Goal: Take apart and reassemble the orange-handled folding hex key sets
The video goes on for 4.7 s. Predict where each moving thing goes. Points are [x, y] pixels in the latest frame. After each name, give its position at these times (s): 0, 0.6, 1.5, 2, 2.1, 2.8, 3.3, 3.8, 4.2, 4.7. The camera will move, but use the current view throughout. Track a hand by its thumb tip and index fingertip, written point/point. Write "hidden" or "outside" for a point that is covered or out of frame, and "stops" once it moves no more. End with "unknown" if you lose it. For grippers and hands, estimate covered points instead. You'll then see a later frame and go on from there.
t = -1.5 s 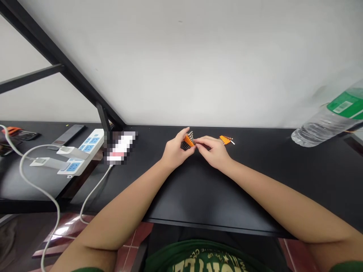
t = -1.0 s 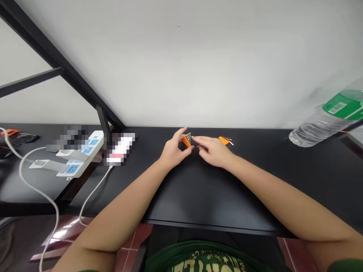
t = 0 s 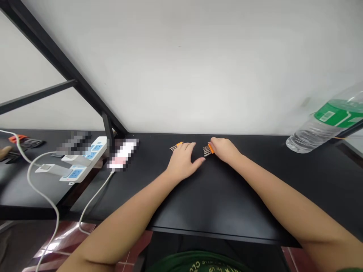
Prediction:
orange hex key holder: [211, 148] [198, 153] [199, 154] [193, 154] [192, 153] [192, 153] [193, 151] stops
largest metal hex key: hidden hidden hidden [214, 152] [214, 152] [215, 157] [204, 162] [205, 152] stops
left hand: [201, 158]/[196, 143] [199, 158]/[200, 150] [200, 159]/[197, 156] [193, 160]/[194, 154] [193, 160]/[193, 153] [193, 159]/[194, 151] [194, 158]/[194, 146] stops
right hand: [210, 143]/[213, 146] [199, 150]/[199, 152] [209, 143]/[211, 147] [214, 142]/[221, 145] [216, 143]/[224, 145] [224, 155]/[221, 155] [213, 163]/[210, 164] [213, 154]/[211, 158] [212, 154]/[209, 158] [214, 151]/[212, 155]

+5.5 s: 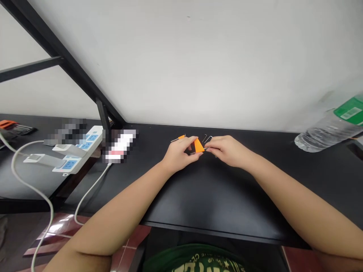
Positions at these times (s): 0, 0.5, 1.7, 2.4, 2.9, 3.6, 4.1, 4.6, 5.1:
medium metal hex key: hidden hidden hidden hidden hidden [218, 143] [219, 145] [216, 148] [207, 146]
left hand: [200, 153]/[198, 139] [197, 153]/[196, 144] [201, 155]/[200, 141] [200, 155]/[201, 146] [202, 155]/[202, 147] [202, 156]/[202, 142] stops
right hand: [209, 149]/[204, 152] [206, 151]/[205, 155] [218, 153]/[218, 155] [212, 153]/[208, 156] [210, 152]/[207, 155] [225, 142]/[222, 143] [227, 143]/[226, 145] [221, 147]/[219, 146] [213, 144]/[211, 147]

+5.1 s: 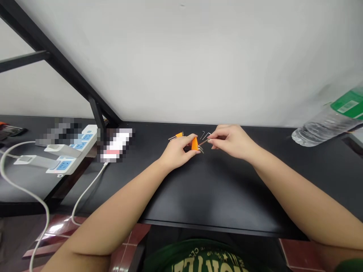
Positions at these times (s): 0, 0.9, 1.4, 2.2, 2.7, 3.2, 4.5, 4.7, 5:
medium metal hex key: hidden hidden hidden [220, 142] [203, 144] [200, 145] hidden hidden hidden
thin metal hex key: [212, 138] [212, 138] [212, 138] [212, 138] hidden hidden [203, 145] stops
right hand: [210, 141]/[209, 144] [203, 145]/[201, 149] [204, 147]/[200, 152] [227, 146]/[228, 146] [211, 144]/[207, 147] [208, 146]/[204, 150] [211, 151]/[211, 151] [211, 151]/[206, 151] [211, 149]/[208, 149]

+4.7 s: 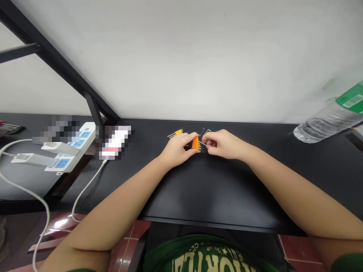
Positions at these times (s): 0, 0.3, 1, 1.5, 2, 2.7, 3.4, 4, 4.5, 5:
small metal hex key: [206, 131] [206, 131] [206, 131] [206, 131] [206, 131] [206, 131] [206, 133] [206, 134] [209, 137] [204, 141]
right hand: [210, 148]/[206, 148] [211, 146]/[207, 146] [212, 144]/[207, 144] [212, 144]/[207, 145] [212, 144]/[207, 145] [212, 144]/[208, 144] [202, 146]/[204, 144] [205, 133]/[208, 139] [212, 137]/[209, 138] [211, 147]/[211, 146]

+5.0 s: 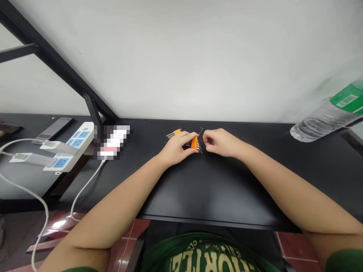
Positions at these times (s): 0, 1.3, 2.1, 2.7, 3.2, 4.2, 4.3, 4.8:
smallest metal hex key: [201, 131] [201, 131] [202, 135] [202, 139] [201, 139] [200, 143] [201, 143] hidden
right hand: [209, 146]/[209, 146] [197, 140]/[202, 140] [213, 139]/[210, 141] [210, 142]/[208, 144] [210, 141]/[208, 144] [202, 143]/[200, 147] [200, 143]/[203, 142] [196, 137]/[202, 145]

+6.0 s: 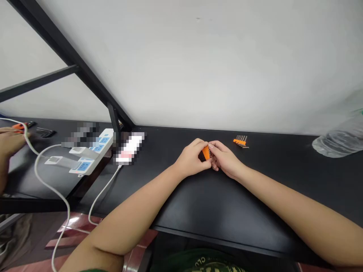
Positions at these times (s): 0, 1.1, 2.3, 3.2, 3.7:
orange hex key holder: [206, 153] [213, 152] [216, 154] [199, 147] [198, 145]
bunch of metal hex keys: [210, 155] [218, 153] [219, 154] [216, 155] [216, 160]
left hand: [209, 160]/[211, 148] [216, 162]/[215, 140] [216, 161]/[216, 147] [202, 153]/[199, 142] [202, 151]/[199, 139]
right hand: [207, 144]/[207, 149] [213, 139]/[214, 149] [215, 140]/[219, 150] [209, 155]/[215, 157] [216, 152]/[213, 153]

